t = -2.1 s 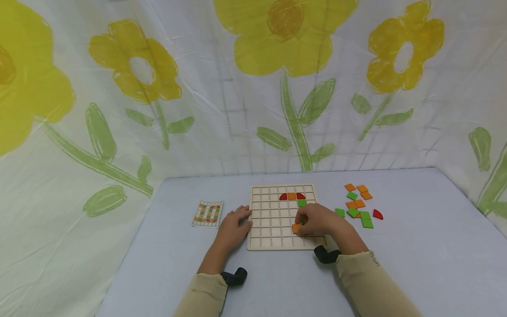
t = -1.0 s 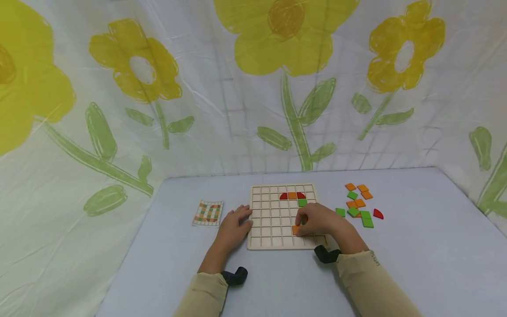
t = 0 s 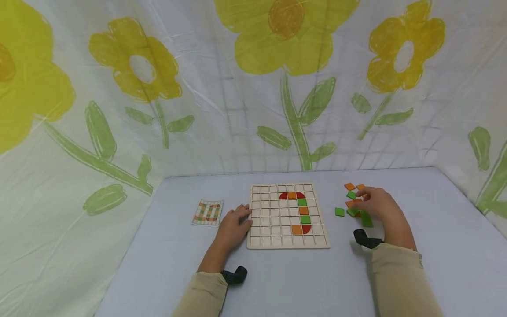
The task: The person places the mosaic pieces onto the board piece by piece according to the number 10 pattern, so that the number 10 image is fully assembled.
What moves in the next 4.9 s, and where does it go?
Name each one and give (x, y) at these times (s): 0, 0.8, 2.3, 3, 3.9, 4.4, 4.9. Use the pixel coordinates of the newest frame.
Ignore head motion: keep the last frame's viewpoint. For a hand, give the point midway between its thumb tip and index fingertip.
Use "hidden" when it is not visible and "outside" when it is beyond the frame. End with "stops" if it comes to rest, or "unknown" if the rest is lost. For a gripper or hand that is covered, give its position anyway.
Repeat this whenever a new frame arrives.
red quarter-circle tile: (375, 212) (370, 210) (336, 199) (293, 218) (286, 229) stops
green square tile: (365, 215) (362, 214) (349, 215) stops
right hand: (350, 202) (366, 211) (331, 203) (288, 219) (281, 227) (284, 230) (312, 211)

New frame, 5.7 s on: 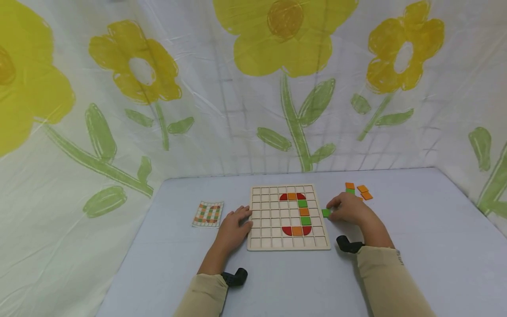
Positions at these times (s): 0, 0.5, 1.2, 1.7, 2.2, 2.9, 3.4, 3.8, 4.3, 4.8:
green square tile: (326, 212) (326, 207) (296, 213) (286, 222) stops
orange square tile: (348, 206) (348, 206) (348, 206) (348, 206) (348, 206) (347, 206) (347, 207) (343, 201) (330, 202) (329, 205)
right hand: (325, 214) (325, 209) (294, 215) (283, 223) (285, 222) (308, 206) (345, 201) (337, 203) (325, 203) (326, 206)

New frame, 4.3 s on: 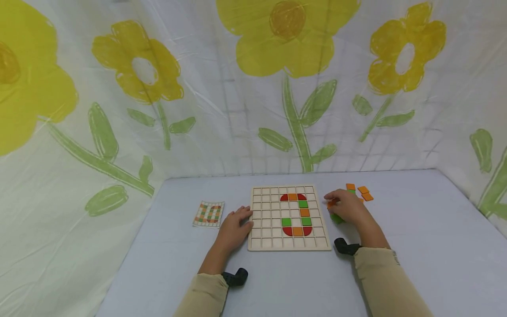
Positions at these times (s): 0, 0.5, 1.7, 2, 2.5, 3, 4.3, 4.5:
orange square tile: (331, 203) (330, 206) (287, 215) stops
green square tile: (352, 191) (352, 191) (352, 191) (352, 191) (352, 191) (352, 191) (340, 198) (340, 198)
right hand: (326, 204) (327, 207) (284, 217) (282, 217) (285, 216) (283, 215) (337, 199) (336, 198)

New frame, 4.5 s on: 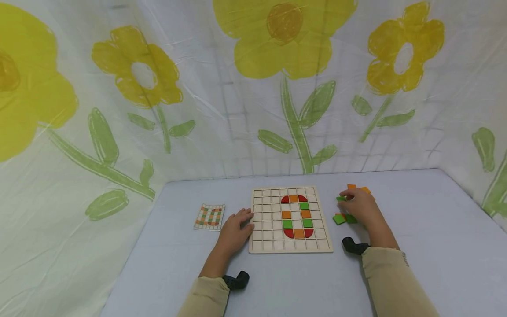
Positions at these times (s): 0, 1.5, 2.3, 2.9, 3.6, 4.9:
green square tile: (341, 199) (295, 200) (286, 206) stops
right hand: (337, 199) (294, 202) (282, 207) (282, 206) (284, 206) (341, 194)

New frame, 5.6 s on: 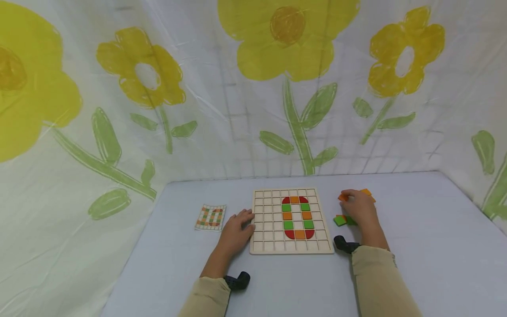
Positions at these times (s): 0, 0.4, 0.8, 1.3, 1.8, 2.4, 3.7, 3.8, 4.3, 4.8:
orange square tile: (343, 197) (337, 200) (335, 201) (334, 201) (278, 201) (258, 201) stops
orange square tile: (360, 205) (360, 205) (360, 205) (360, 205) (360, 205) (360, 205) (360, 205) (360, 205) (355, 207) (340, 211)
orange square tile: (369, 200) (369, 200) (369, 200) (369, 200) (369, 200) (369, 200) (369, 200) (369, 200) (363, 206) (349, 211)
right hand: (339, 197) (335, 200) (333, 202) (331, 202) (276, 201) (254, 200) (362, 187) (364, 192) (354, 208) (343, 214)

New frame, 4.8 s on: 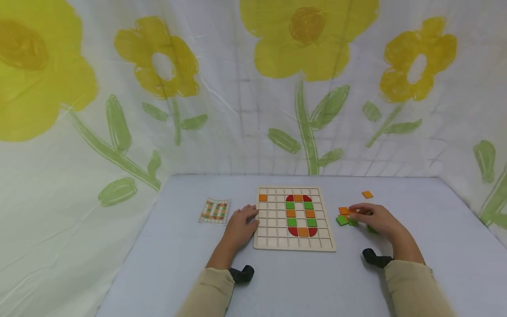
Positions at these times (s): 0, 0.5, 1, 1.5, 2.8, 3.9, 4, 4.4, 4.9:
green square tile: (342, 220) (342, 220) (340, 216) (295, 199) (272, 196) stops
right hand: (346, 214) (340, 221) (338, 218) (292, 201) (290, 195) (337, 207) (335, 206) stops

